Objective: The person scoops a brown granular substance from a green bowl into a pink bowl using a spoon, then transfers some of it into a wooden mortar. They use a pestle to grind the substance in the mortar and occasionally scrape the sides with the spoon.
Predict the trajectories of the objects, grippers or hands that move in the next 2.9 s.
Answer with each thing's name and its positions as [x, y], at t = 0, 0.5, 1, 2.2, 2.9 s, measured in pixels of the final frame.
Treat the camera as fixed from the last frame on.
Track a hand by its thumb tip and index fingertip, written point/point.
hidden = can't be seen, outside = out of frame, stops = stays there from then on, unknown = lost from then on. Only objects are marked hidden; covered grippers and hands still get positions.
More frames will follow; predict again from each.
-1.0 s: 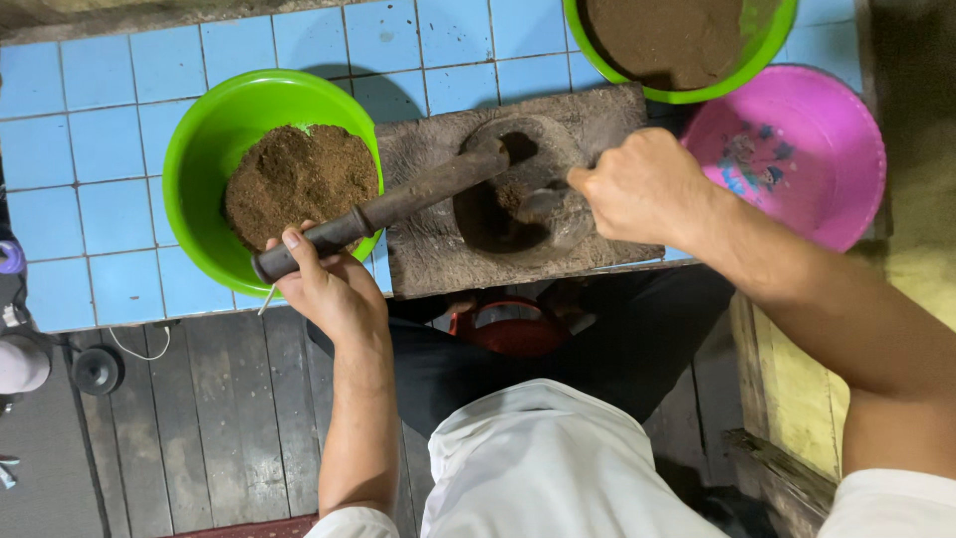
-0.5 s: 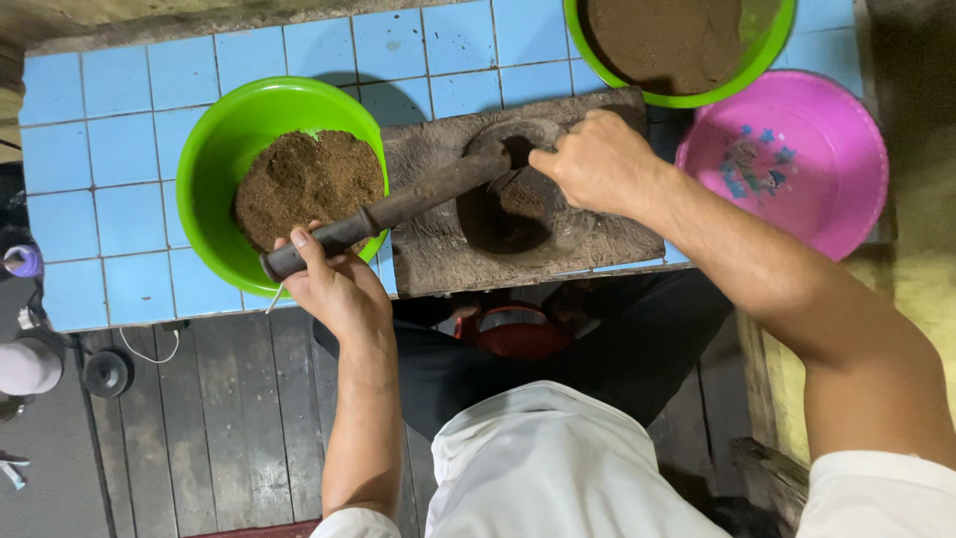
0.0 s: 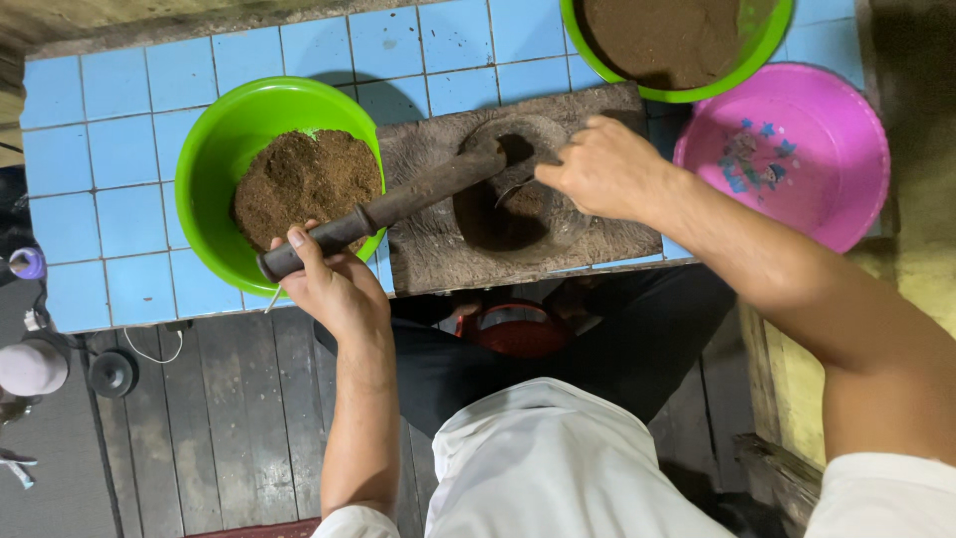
dark wooden pestle: [384, 211] [383, 215] [407, 220] [462, 227] [465, 232]
metal spoon: [523, 184] [565, 164] [550, 40] [554, 29] [552, 30]
left hand: [292, 234]/[277, 241] [281, 236]/[285, 240] [298, 186]/[344, 225] [414, 221]/[425, 264] [419, 229]/[431, 265]
right hand: [563, 181]/[556, 179] [614, 179]/[609, 168] [585, 88]/[570, 85] stops

